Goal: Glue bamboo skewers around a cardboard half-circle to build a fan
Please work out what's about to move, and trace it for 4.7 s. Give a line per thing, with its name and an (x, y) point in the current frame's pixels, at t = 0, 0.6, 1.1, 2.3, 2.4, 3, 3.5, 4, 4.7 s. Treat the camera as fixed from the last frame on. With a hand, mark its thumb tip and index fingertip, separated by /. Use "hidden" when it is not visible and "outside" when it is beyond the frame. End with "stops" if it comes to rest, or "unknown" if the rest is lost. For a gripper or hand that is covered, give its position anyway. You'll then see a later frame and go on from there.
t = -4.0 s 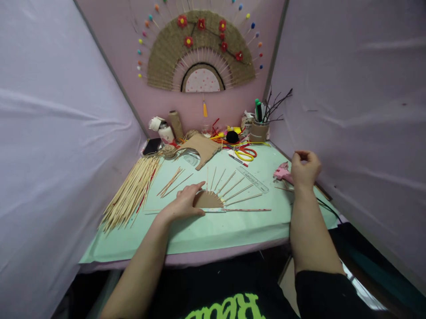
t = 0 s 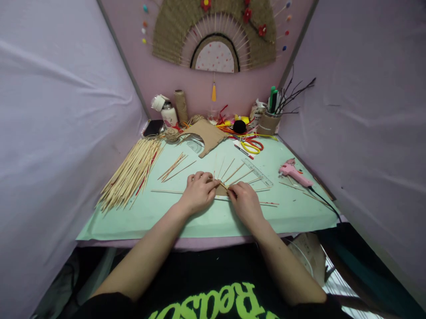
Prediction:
right hand: (230, 189)/(227, 193) (239, 197)/(232, 194) (234, 196)/(227, 192) (228, 195)/(226, 195) stops

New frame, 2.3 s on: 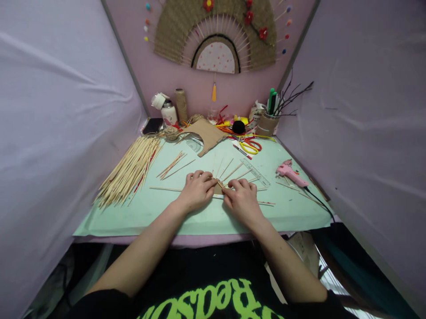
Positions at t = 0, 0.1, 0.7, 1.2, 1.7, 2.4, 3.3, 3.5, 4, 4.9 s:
left hand: (212, 186)/(220, 180) (211, 186)/(220, 179) (216, 189)/(222, 186) stops

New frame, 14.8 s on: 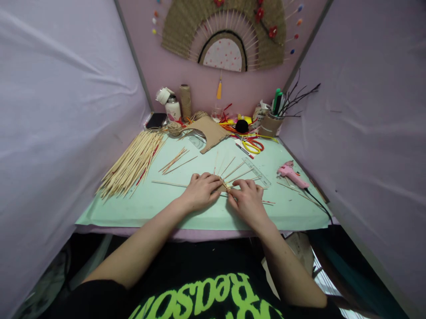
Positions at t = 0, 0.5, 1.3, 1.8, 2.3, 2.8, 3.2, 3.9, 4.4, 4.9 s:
cardboard half-circle with skewer spokes: (222, 188) (222, 188) (222, 188) (222, 188) (222, 188) (221, 188) (210, 183) stops
short bamboo stick: (225, 185) (225, 185) (225, 185) (225, 185) (225, 185) (225, 185) (221, 182) (210, 181) (238, 148) hidden
left hand: (222, 190)/(225, 184) (221, 191)/(225, 184) (222, 191)/(225, 184) (221, 191)/(225, 184) (222, 190)/(224, 184) (220, 192)/(225, 180) (214, 184)/(220, 172) (200, 172)/(204, 168) (199, 173)/(203, 169) (194, 172)/(197, 167)
right hand: (229, 193)/(228, 194) (230, 193)/(228, 195) (230, 193)/(228, 195) (229, 193)/(228, 194) (229, 194)/(228, 195) (230, 192)/(228, 191) (227, 183)/(228, 182) (216, 179)/(217, 181) (242, 154)/(241, 155) (259, 151)/(262, 146)

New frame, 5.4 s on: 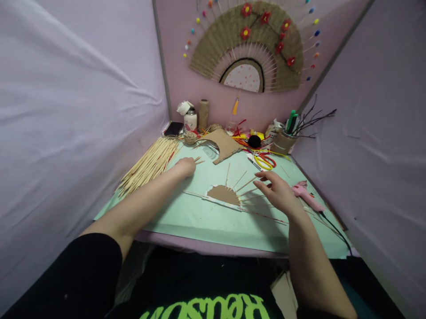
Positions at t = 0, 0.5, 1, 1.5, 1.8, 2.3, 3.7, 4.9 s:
small bunch of bamboo skewers: (196, 161) (210, 167) (205, 173) (195, 162) (195, 163) (194, 162) stops
single bamboo skewer: hidden hidden hidden (222, 152) (216, 173) stops
left hand: (194, 170)/(193, 164) (217, 166)/(215, 168) (210, 169)/(211, 171) (201, 162)/(200, 165) (201, 162)/(200, 164) (201, 160)/(199, 163) stops
right hand: (255, 180)/(254, 177) (218, 164)/(216, 166) (204, 164)/(207, 168) (219, 153)/(220, 153) (214, 174)/(215, 174) (215, 178)/(216, 179) (218, 173)/(222, 174) (215, 167)/(217, 168)

